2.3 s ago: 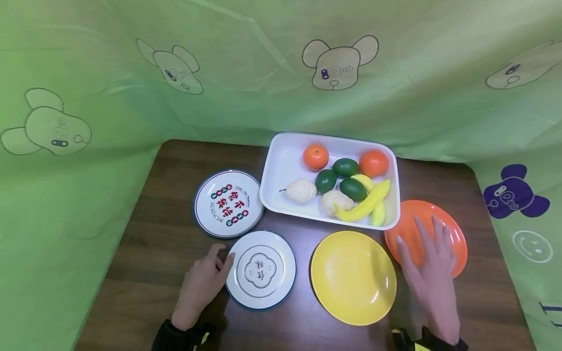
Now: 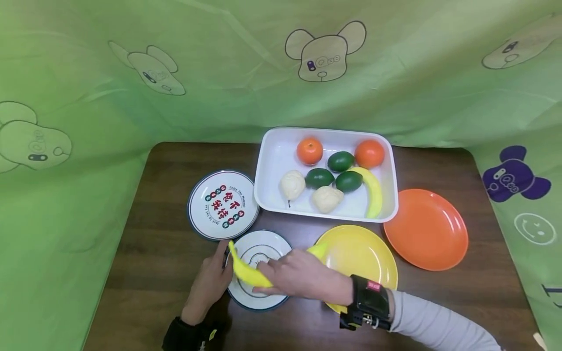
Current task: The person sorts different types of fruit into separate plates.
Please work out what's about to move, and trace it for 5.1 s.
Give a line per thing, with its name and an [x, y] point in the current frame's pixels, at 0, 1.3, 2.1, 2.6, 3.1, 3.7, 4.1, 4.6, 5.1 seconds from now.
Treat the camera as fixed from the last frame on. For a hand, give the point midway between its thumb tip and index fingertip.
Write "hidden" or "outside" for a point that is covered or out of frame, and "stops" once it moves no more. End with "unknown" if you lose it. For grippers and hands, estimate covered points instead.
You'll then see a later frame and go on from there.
yellow banana: [373, 190] [373, 190] [365, 188] [359, 174] [259, 243] [244, 258] [249, 250] stops
left hand: [233, 254] [233, 256] [232, 257] [232, 257] [232, 256] [232, 257] [232, 258] [231, 258] [212, 239]
right hand: [261, 288] [280, 239] [367, 182] [352, 172] [262, 252] [244, 261] [238, 267] [246, 255] [264, 235]

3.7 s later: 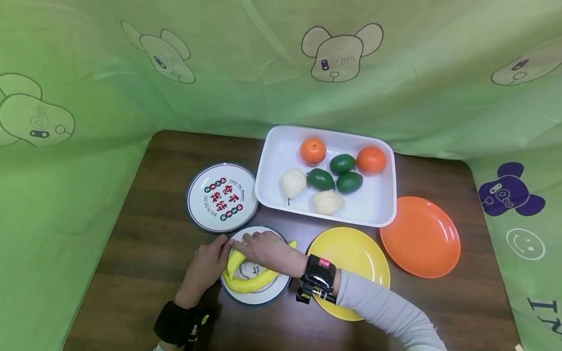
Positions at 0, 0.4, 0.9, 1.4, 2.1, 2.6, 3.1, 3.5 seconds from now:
yellow banana: [241, 253] [246, 245] stops
green lime: [321, 179] [321, 179] [321, 179] [321, 179] [321, 179] [321, 179] [315, 177] [302, 166]
left hand: [228, 252] [228, 252] [228, 252] [210, 232] [196, 184] stops
right hand: [240, 256] [234, 262] [243, 251] [265, 232] [306, 205] [311, 166] [309, 180] [294, 167]

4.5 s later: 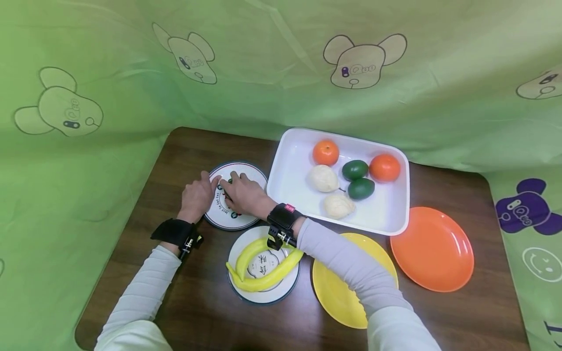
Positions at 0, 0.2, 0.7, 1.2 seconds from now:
right hand: [220, 192] [222, 196] [300, 155] [350, 164]

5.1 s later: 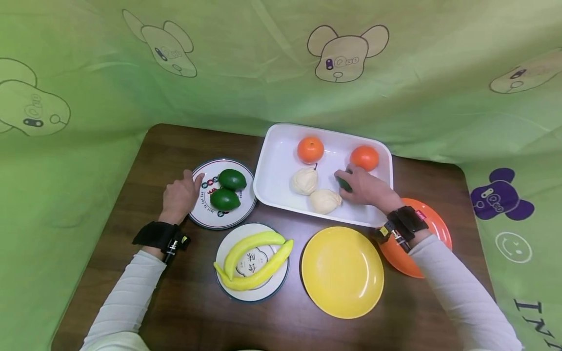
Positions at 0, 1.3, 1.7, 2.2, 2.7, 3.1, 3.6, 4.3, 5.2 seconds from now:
green lime: [346, 181] hidden [230, 197] [241, 196] stops
pale pear: [304, 181] [304, 181] [304, 181] [304, 181] [304, 181] [304, 181] [304, 181] [314, 179] [363, 222]
left hand: [191, 180] [191, 180] [191, 180] [190, 180] [190, 179] [212, 161] [298, 170] [325, 179] [370, 220]
right hand: [340, 184] [221, 193] [223, 199] [238, 187] [375, 224] [388, 274] [381, 278] stops

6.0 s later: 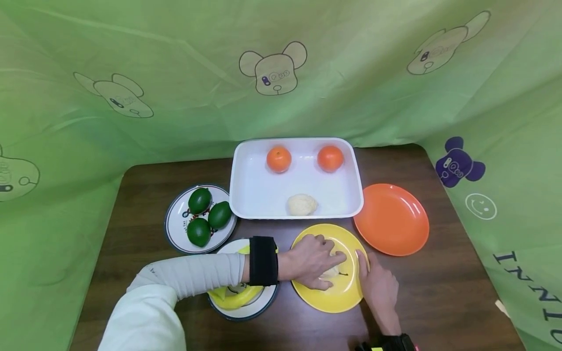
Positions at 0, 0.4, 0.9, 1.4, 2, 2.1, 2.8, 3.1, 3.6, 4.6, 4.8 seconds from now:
pale pear: [323, 266] [309, 259] stops
pale pear: [301, 205] [304, 204] [307, 202] [311, 192] [345, 234] [350, 252] [348, 263] [347, 263] [341, 258] stops
left hand: [340, 274] [332, 210] [324, 205] [321, 199] [354, 238] [362, 253] [365, 267] [366, 261] [345, 207] [290, 159] [288, 166]
right hand: [366, 263] [366, 264] [365, 264] [366, 263] [367, 264] [368, 265] [369, 262] [368, 261] [368, 260] [436, 225] [432, 218]

